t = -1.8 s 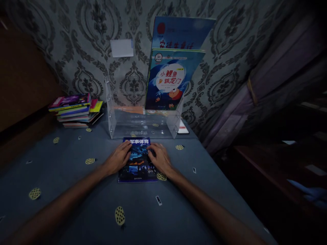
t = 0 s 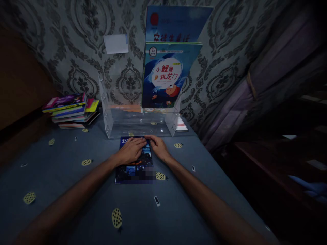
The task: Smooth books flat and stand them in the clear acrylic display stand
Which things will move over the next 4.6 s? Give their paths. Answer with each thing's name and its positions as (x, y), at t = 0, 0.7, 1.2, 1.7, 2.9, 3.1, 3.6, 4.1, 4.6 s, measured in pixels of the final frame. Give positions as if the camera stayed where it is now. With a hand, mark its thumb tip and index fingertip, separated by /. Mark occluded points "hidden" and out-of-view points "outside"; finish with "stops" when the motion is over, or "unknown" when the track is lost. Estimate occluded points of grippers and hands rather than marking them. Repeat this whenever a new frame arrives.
left hand: (141, 150)/(148, 144) (147, 183)/(156, 174) (146, 183)/(150, 173) (147, 182)/(148, 172) (122, 148)/(126, 142) stops
right hand: (150, 141)/(143, 136) (149, 144)/(142, 140) (152, 162)/(144, 158) (153, 163)/(144, 159) (150, 169)/(143, 168) (132, 177)/(124, 174) (126, 183)/(118, 181) (146, 144)/(140, 140) (150, 156)/(143, 155)

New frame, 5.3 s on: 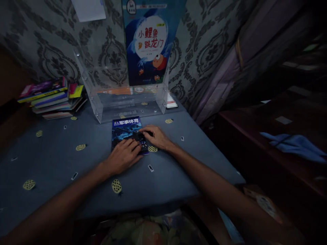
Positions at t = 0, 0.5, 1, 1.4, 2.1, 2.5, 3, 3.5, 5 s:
dark blue book with white title: (129, 136) (129, 136) (120, 145) (119, 141) (119, 140) (118, 141) (122, 144) (130, 138) (129, 137)
left hand: (143, 155)/(141, 148) (142, 153)/(142, 147) (134, 152)/(133, 148) (132, 150)/(134, 141) (131, 144)/(129, 145) (132, 144)/(129, 143) (119, 137)/(115, 131) (118, 132)/(118, 128) (131, 129)/(137, 124)
right hand: (144, 132)/(137, 132) (144, 133)/(137, 132) (136, 147)/(128, 145) (148, 128)/(141, 125) (149, 127)/(142, 124) (144, 133)/(137, 131) (143, 132)/(136, 128) (140, 127)/(134, 121) (148, 148)/(141, 149)

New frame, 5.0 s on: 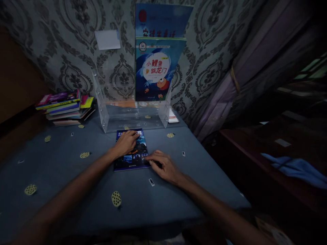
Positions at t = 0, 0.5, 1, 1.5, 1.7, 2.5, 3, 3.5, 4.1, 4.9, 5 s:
dark blue book with white title: (131, 148) (131, 148) (131, 148) (131, 149) (132, 149) (134, 152) (135, 143) (137, 151) (136, 155) stops
left hand: (134, 140)/(140, 136) (140, 171)/(147, 160) (139, 167)/(143, 161) (123, 145)/(121, 137) (121, 144)/(121, 136) (122, 140)/(122, 136) (120, 133)/(122, 128) (122, 163)/(135, 155) (120, 168)/(136, 162) stops
right hand: (150, 161)/(143, 161) (150, 160)/(143, 160) (151, 159)/(144, 160) (142, 152)/(137, 146) (140, 149)/(136, 142) (143, 147)/(142, 137) (146, 136)/(142, 133) (151, 148)/(143, 148) (124, 147)/(116, 142) (147, 185)/(138, 170) (146, 190)/(138, 171)

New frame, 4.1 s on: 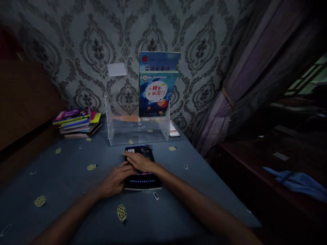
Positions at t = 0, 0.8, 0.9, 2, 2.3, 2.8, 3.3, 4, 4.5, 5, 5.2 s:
dark blue book with white title: (142, 167) (142, 167) (142, 167) (140, 148) (135, 142) (136, 136) (143, 115) (152, 106) (156, 103) (159, 106) (156, 110)
left hand: (125, 180)/(141, 174) (126, 179)/(139, 174) (126, 179)/(139, 174) (129, 150)/(135, 148) (128, 143)/(130, 141) (131, 136)/(132, 134) (138, 112)/(136, 118) (149, 102)/(146, 102) (151, 101)/(148, 101) (154, 104)/(151, 106) (149, 108)/(148, 110)
right hand: (129, 159)/(121, 154) (152, 198)/(142, 182) (151, 203)/(142, 183) (161, 154)/(155, 151) (152, 145)/(149, 140) (152, 134)/(148, 131) (161, 112)/(157, 109) (170, 107)/(167, 100) (171, 107)/(170, 98) (172, 108)/(172, 99) (170, 111)/(169, 103)

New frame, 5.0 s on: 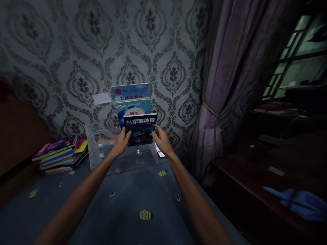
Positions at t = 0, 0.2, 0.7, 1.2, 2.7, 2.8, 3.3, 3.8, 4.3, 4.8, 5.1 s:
dark blue book with white title: (140, 129) (139, 133) (138, 136) (138, 136) (140, 138) stops
magenta and purple book: (56, 146) (56, 146) (56, 146) (56, 146) (56, 146) (56, 146) (56, 146) (55, 146) (54, 148) (51, 150) (52, 172)
left hand: (132, 130)/(131, 131) (130, 134)/(129, 135) (126, 134)/(125, 133) (126, 134)/(124, 132) (127, 140)/(126, 139) (126, 142)/(125, 141) (66, 148)/(62, 145) (67, 149)/(63, 146) (69, 149)/(66, 146) (59, 155)/(64, 150) (39, 195)/(53, 184)
right hand: (151, 131)/(150, 123) (151, 134)/(149, 126) (151, 135)/(148, 129) (151, 136)/(148, 130) (153, 133)/(148, 132) (153, 134)/(148, 133) (144, 139)/(141, 138) (139, 172)/(136, 172) (133, 186)/(131, 184) (133, 187)/(132, 185) (134, 189)/(130, 187)

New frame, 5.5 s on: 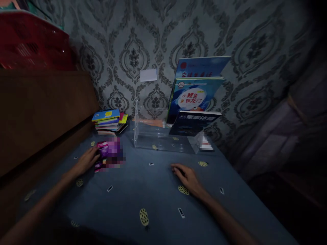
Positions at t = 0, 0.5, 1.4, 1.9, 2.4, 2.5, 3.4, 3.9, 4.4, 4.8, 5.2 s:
magenta and purple book: (108, 154) (128, 162) (176, 179) stops
right hand: (174, 168)/(168, 166) (174, 169)/(168, 166) (179, 168)/(173, 164) (171, 169)/(163, 163) (183, 167)/(176, 159) (186, 167)/(179, 159) (191, 160)/(184, 154) (192, 160)/(184, 155) (187, 165)/(181, 158) (162, 178)/(156, 170) (170, 216)/(162, 192)

